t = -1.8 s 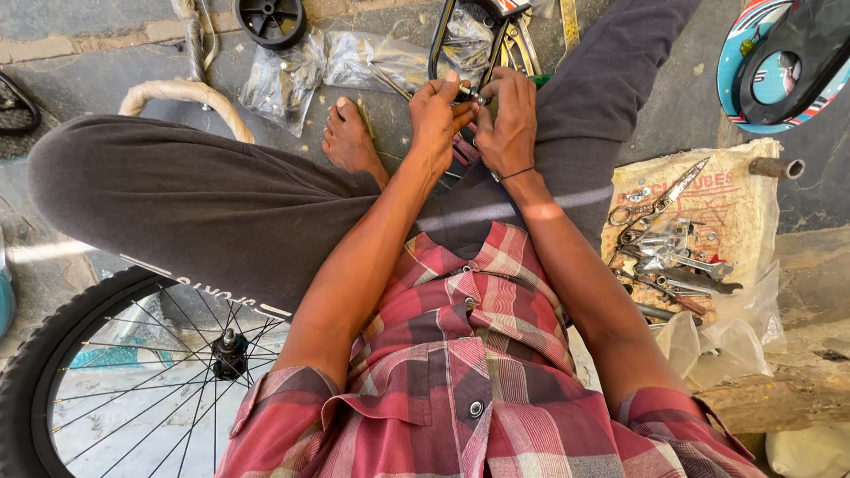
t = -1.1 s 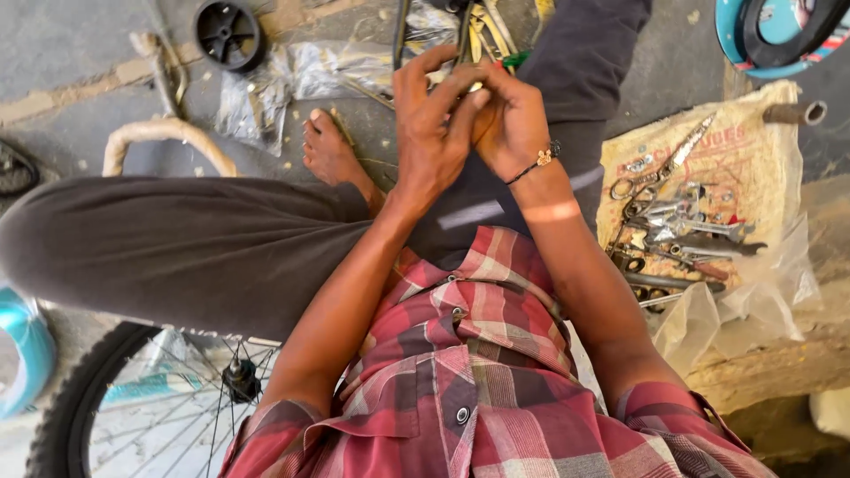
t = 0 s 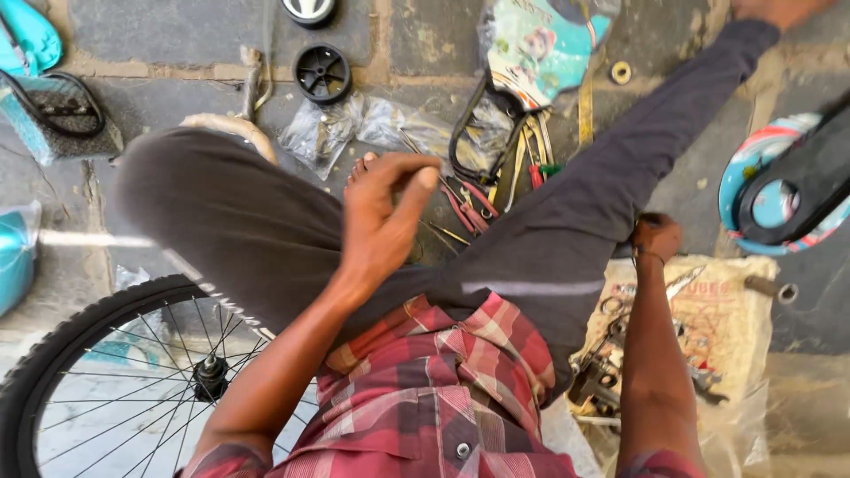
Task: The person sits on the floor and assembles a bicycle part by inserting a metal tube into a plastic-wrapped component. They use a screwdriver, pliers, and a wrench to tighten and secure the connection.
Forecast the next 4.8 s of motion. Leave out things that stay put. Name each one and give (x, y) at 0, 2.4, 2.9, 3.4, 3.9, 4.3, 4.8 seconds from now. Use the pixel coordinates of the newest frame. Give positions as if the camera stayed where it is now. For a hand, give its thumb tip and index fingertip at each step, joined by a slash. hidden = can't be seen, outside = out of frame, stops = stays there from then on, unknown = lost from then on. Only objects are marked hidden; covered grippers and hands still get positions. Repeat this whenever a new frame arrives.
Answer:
plastic-wrapped bicycle saddle with metal post: hidden hidden (473, 159) (668, 24) (614, 101) (626, 85) (588, 105)
spoked bicycle wheel with black tire: (206, 382) (206, 382) (206, 382) (206, 382) (242, 354) (191, 326) (114, 300)
left hand: (430, 176)/(438, 164) (81, 205)/(67, 201) outside (121, 163)/(73, 139) (105, 361)/(61, 373) (94, 330)/(79, 344) (24, 349)/outside

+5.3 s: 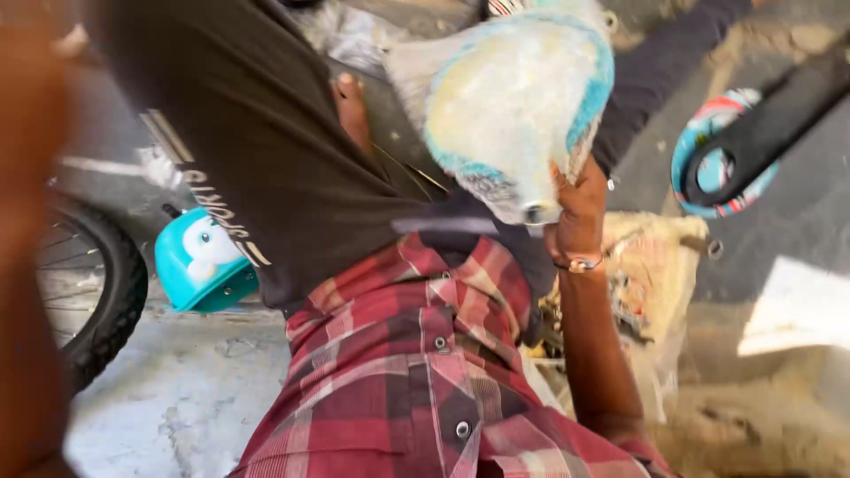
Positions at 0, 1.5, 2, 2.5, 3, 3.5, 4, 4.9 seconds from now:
plastic-wrapped bicycle saddle with metal post: (511, 106) outside outside outside outside outside outside outside
left hand: (318, 98)/outside (403, 59)/outside (359, 41)/outside (311, 54)/outside (320, 53)/outside (358, 46)/outside (310, 32)/outside (386, 56)/outside
right hand: (558, 168)/(560, 132) (477, 67)/(478, 19) (385, 28)/outside (369, 70)/outside (333, 32)/outside (375, 5)/outside (409, 23)/(397, 7) (443, 17)/(431, 6)

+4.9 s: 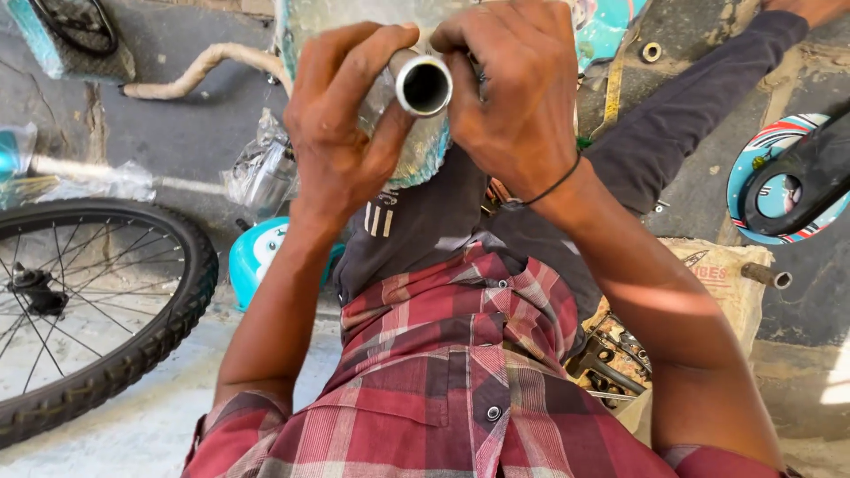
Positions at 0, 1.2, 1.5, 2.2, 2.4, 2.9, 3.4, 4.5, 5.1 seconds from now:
plastic-wrapped bicycle saddle with metal post: (412, 46) (402, 50) (384, 60) (398, 88) (393, 89) (401, 84) (339, 53) (322, 77) (353, 47)
screwdriver with pink handle: hidden hidden hidden hidden hidden hidden (542, 135) (505, 98) (531, 137)
red-handled pliers: hidden hidden hidden hidden hidden hidden (548, 128) (522, 120) (529, 113)
left hand: (418, 93)/(400, 35) (379, 78)/(367, 70) (358, 66)/(343, 72) (362, 61)/(349, 52) (362, 44)/(341, 50) (366, 69)/(376, 37) (321, 101)/(305, 76) (308, 115)/(294, 101) (355, 83)/(315, 60)
right hand: (463, 58)/(452, 51) (451, 99)/(436, 49) (447, 91)/(434, 57) (435, 60)/(432, 37) (430, 64)/(424, 44) (433, 131)/(432, 57) (720, 86)/(722, 76) (522, 151)/(532, 138) (503, 183)/(511, 151)

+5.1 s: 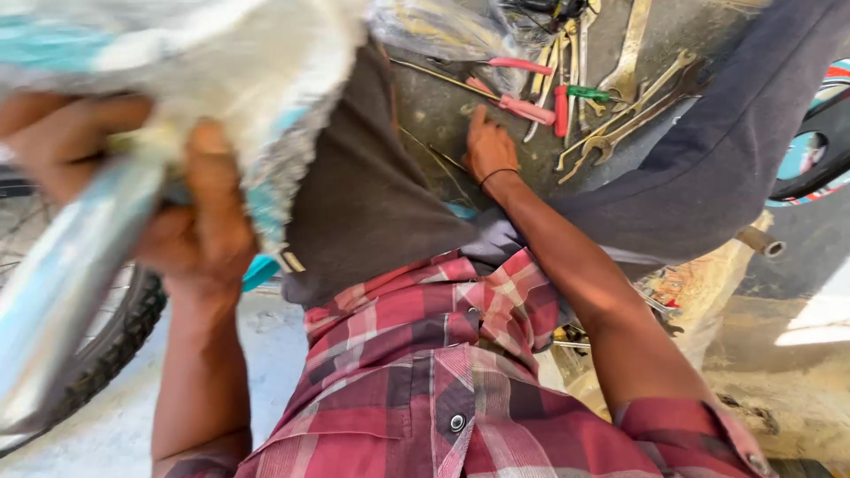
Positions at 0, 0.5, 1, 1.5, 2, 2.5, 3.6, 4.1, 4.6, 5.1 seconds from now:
plastic-wrapped bicycle saddle with metal post: (199, 86) (216, 111) (224, 110) (262, 99) (284, 93) (308, 64) (303, 85) (312, 91) (266, 80) (294, 102)
small steel wrench: hidden hidden (295, 207) (360, 160) (327, 182) hidden (411, 191) (359, 228) (431, 178) (338, 217)
left hand: (212, 136)/(138, 119) (276, 162)/(188, 126) (314, 169)/(221, 132) (306, 141)/(252, 115) (323, 141)/(272, 101) (326, 113)/(301, 82) (316, 136)/(296, 112) (334, 154)/(297, 119) (296, 132)/(269, 109) (336, 151)/(290, 112)
right hand: (474, 152)/(484, 113) (550, 110)/(553, 86) (318, 234)/(315, 215) (371, 164)/(394, 160) (358, 247)/(355, 205) unknown

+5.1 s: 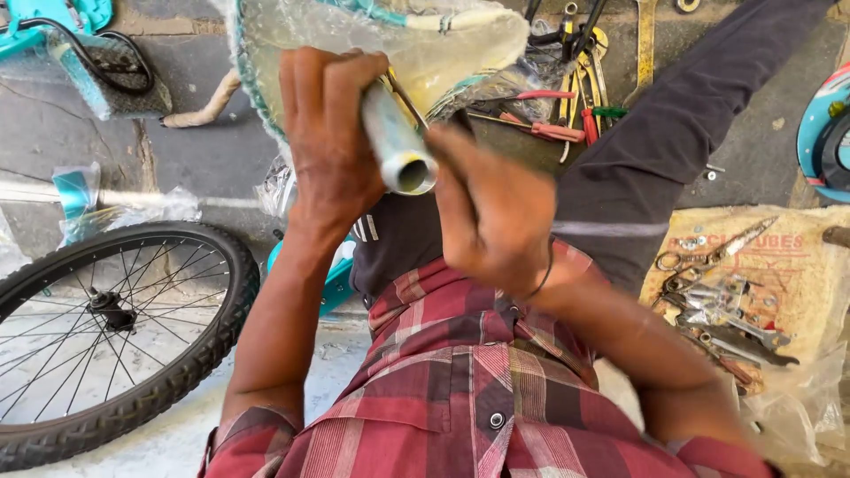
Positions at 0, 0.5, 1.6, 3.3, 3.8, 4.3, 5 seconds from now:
plastic-wrapped bicycle saddle with metal post: (372, 53) (374, 41) (348, 43) (383, 69) (364, 72) (312, 59) (737, 160)
small steel wrench: (409, 106) hidden hidden (441, 110) (396, 55) hidden hidden
left hand: (403, 100)/(370, 53) (391, 79)/(373, 45) (377, 72)/(358, 43) (403, 84)/(373, 54) (400, 85)/(378, 55) (340, 81)/(298, 57) (624, 62)/(592, 37)
right hand: (435, 156)/(435, 126) (518, 91)/(510, 60) (495, 49)/(487, 42) (474, 144)/(470, 140) (428, 38)/(417, 39) (664, 11)/(675, 16) (806, 158)/(805, 124)

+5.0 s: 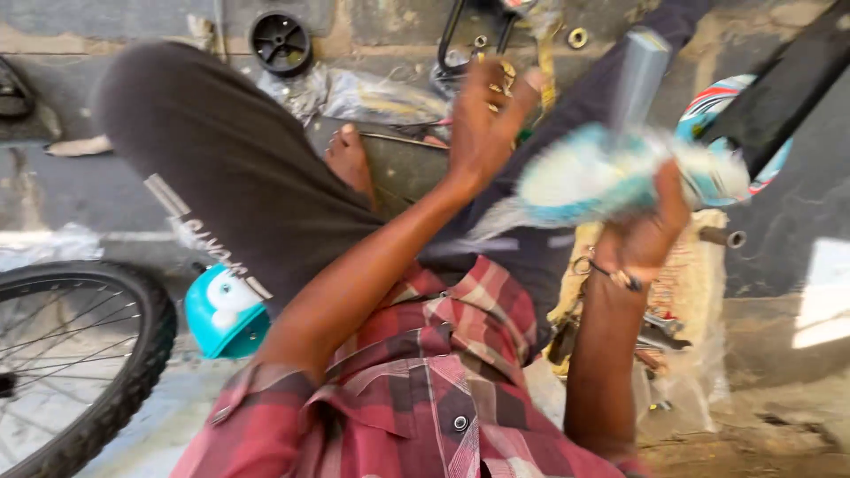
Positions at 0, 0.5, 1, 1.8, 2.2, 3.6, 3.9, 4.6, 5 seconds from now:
plastic-wrapped bicycle saddle with metal post: (624, 175) (694, 239) (632, 184) (465, 102) (445, 89) (425, 86) (411, 61) (438, 53) (464, 45)
wrapped teal backrest with black metal frame: (481, 27) (458, 61) (428, 106) (390, 77) (416, 55) (409, 81) (408, 120) (438, 81) (472, 37)
right hand: (671, 173)/(669, 146) (749, 250)/(746, 222) (663, 193)/(675, 151) (492, 95)/(496, 84) (477, 63)/(472, 53) (492, 20)/(476, 23) (489, 20)/(483, 23) (531, 38)/(525, 35) (508, 106)/(527, 100)

